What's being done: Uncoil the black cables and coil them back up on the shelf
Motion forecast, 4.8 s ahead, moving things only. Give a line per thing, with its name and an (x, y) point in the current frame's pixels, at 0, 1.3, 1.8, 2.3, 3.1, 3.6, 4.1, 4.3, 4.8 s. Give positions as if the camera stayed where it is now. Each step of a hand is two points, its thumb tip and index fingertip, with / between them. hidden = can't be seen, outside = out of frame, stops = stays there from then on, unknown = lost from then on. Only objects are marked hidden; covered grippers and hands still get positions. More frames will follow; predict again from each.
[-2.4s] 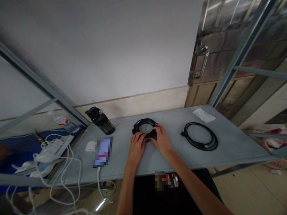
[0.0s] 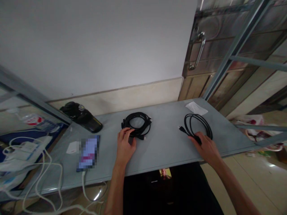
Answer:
black cable: (197, 128) (169, 141) (169, 149) (168, 157) hidden hidden (146, 184) (153, 180) (135, 119)
left hand: (133, 138)/(135, 130) (102, 171)/(108, 175) unknown
right hand: (189, 138)/(193, 137) (219, 149)/(216, 161) unknown

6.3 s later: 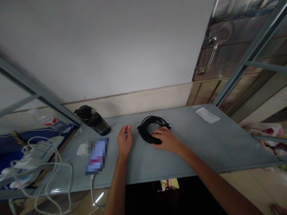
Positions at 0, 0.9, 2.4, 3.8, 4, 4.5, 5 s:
black cable: (153, 130) (172, 131) stops
black cable: (153, 131) (172, 133) stops
black cable: (153, 128) (172, 130) stops
left hand: (130, 127)/(131, 126) (132, 127)/(134, 128) (139, 130)/(140, 131) stops
right hand: (153, 144)/(151, 139) (187, 110)/(191, 121) (185, 111)/(191, 120) (185, 111)/(191, 120) (185, 111)/(191, 120) (185, 110)/(191, 121) (165, 144)/(166, 131)

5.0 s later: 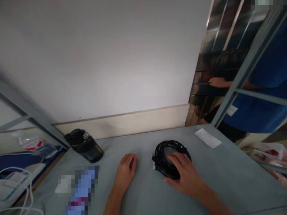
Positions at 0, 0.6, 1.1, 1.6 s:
black cable: (171, 159) (172, 156) (187, 155) (191, 153)
black cable: (171, 161) (172, 158) (187, 157) (191, 154)
black cable: (171, 158) (172, 155) (187, 154) (191, 151)
right hand: (166, 177)/(166, 159) (166, 171)/(168, 164) (182, 169)/(184, 160) (186, 164)/(188, 157)

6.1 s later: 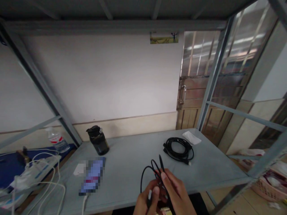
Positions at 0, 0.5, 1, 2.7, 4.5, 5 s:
black cable: (155, 178) (152, 184) (153, 168) (149, 183) (139, 167) (139, 167)
right hand: (163, 175)/(156, 175) (179, 167)/(170, 173) (221, 165)/(213, 170) (162, 185)/(160, 170) unknown

